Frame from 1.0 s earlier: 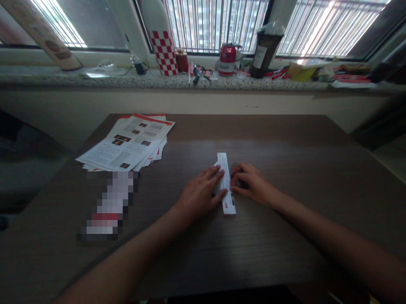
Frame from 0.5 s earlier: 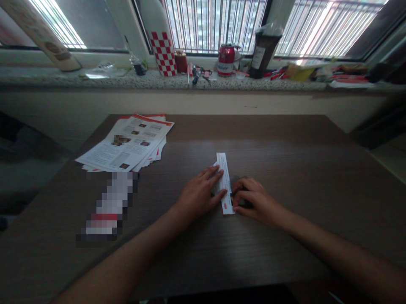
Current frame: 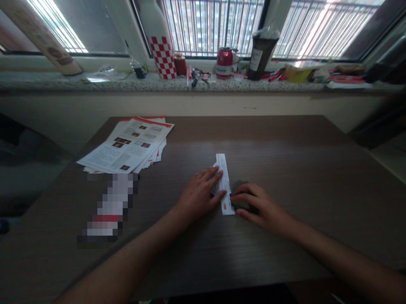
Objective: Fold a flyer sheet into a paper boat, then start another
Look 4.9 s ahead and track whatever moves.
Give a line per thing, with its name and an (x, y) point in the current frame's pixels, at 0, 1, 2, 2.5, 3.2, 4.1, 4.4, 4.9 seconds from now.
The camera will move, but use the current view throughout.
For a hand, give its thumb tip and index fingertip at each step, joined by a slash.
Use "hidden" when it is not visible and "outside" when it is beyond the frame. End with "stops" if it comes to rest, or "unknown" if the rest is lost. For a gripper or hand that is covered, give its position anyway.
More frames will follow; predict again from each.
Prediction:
folded flyer sheet (paper boat): (223, 184) (222, 184) (222, 168) (223, 167) (222, 168) (222, 174) stops
left hand: (224, 193)/(223, 173) (222, 191)/(224, 173) (219, 195)/(225, 182) (221, 201)/(225, 178) (218, 193)/(223, 181) (214, 186)/(219, 180) (214, 181)/(216, 179) (211, 177)/(213, 176)
right hand: (238, 211)/(232, 203) (249, 224)/(234, 211) (233, 184)/(230, 164) (233, 191)/(225, 170) (238, 180)/(234, 163) (236, 181)/(231, 176) (236, 181)/(233, 172) (230, 195)/(221, 181)

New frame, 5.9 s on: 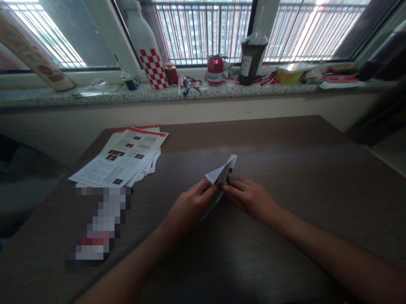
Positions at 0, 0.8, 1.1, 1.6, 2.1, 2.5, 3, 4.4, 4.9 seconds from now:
folded flyer sheet (paper boat): (219, 180) (218, 187) (219, 187) (218, 187) (218, 186) (219, 187) stops
left hand: (208, 197)/(219, 192) (207, 194)/(218, 190) (208, 195)/(218, 191) (201, 191)/(209, 189) (198, 187)/(205, 186) (202, 189)/(208, 185) (201, 187)/(203, 179) (197, 197)/(214, 188) (200, 205)/(218, 188)
right hand: (227, 195)/(219, 189) (229, 197)/(220, 190) (228, 197)/(220, 191) (231, 195)/(227, 191) (234, 192)/(230, 188) (235, 190)/(230, 185) (235, 190)/(229, 185) (240, 191)/(229, 186) (238, 193)/(227, 187)

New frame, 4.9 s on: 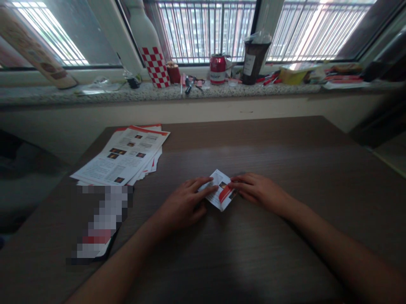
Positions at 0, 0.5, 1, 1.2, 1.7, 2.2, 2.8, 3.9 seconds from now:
left hand: (201, 205)/(220, 188) (213, 205)/(219, 193) (213, 210)/(220, 192) (213, 209)/(219, 194) (211, 208)/(217, 197) (212, 208)/(218, 197) (217, 209)/(221, 198) (215, 205)/(220, 199)
right hand: (240, 193)/(229, 187) (235, 199)/(227, 191) (233, 201)/(221, 193) (233, 202)/(220, 196) (234, 203)/(219, 202) (232, 207)/(218, 201) (223, 203)/(226, 202) (223, 203)/(226, 198)

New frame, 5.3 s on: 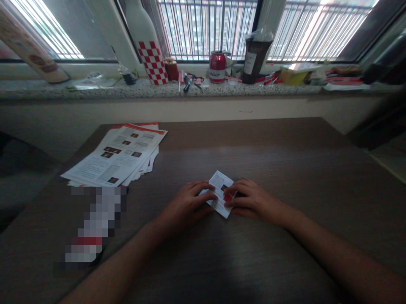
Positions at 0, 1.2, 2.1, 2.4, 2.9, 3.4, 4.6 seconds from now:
folded flyer sheet (paper boat): (220, 193) (224, 193) (219, 197) (220, 199) stops
left hand: (210, 208)/(217, 200) (203, 198)/(212, 190) (202, 188)/(201, 186) (205, 192)/(207, 188) (209, 196)/(211, 193) (212, 193)/(211, 191) (209, 191)/(216, 185)
right hand: (233, 214)/(225, 208) (242, 191)/(236, 190) (232, 192)/(226, 177) (232, 190)/(226, 180) (229, 189)/(224, 187) (224, 194)/(222, 186) (229, 194)/(213, 182)

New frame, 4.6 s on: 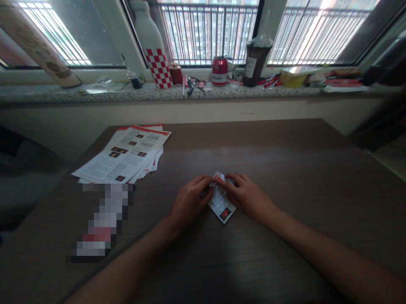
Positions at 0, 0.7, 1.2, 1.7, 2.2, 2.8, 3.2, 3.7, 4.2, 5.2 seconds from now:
folded flyer sheet (paper boat): (221, 198) (222, 198) (222, 199) (224, 197) (222, 189) (221, 189) (220, 189) (221, 189) (224, 186) (225, 185)
left hand: (212, 189)/(218, 184) (212, 189)/(218, 183) (213, 190)/(218, 182) (220, 208)/(225, 190) (220, 205)/(221, 184) (220, 200)/(220, 185) (221, 201)/(219, 179) (220, 202)/(218, 179) (217, 199)/(222, 189) (220, 208)/(229, 200)
right hand: (231, 192)/(216, 180) (229, 193)/(217, 183) (226, 193)/(217, 186) (231, 192)/(223, 184) (233, 189)/(224, 174) (224, 197)/(221, 174) (224, 197)/(220, 174) (228, 196)/(223, 173) (232, 198)/(226, 174) (236, 201)/(228, 175)

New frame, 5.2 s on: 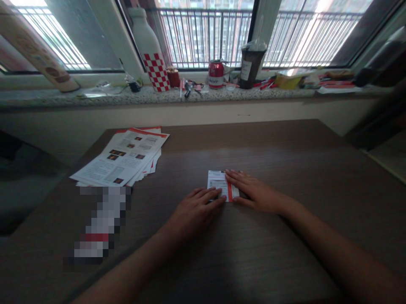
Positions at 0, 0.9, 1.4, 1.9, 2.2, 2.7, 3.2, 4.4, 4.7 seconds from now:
folded flyer sheet (paper boat): (223, 186) (221, 186) (217, 178) (218, 182) (218, 182) (217, 185) (217, 187) stops
left hand: (217, 209)/(227, 200) (223, 219)/(231, 203) (213, 206)/(215, 188) (210, 205)/(213, 191) (211, 208)/(214, 191) (208, 203)/(213, 193) (210, 207)/(219, 197) (208, 197)/(211, 192) (207, 197)/(209, 194)
right hand: (233, 201)/(225, 176) (234, 200)/(225, 177) (237, 196)/(227, 185) (234, 191)/(226, 175) (234, 192)/(226, 175) (235, 193)/(226, 182) (235, 194)/(226, 187) (231, 198)/(224, 194) (231, 195)/(225, 193)

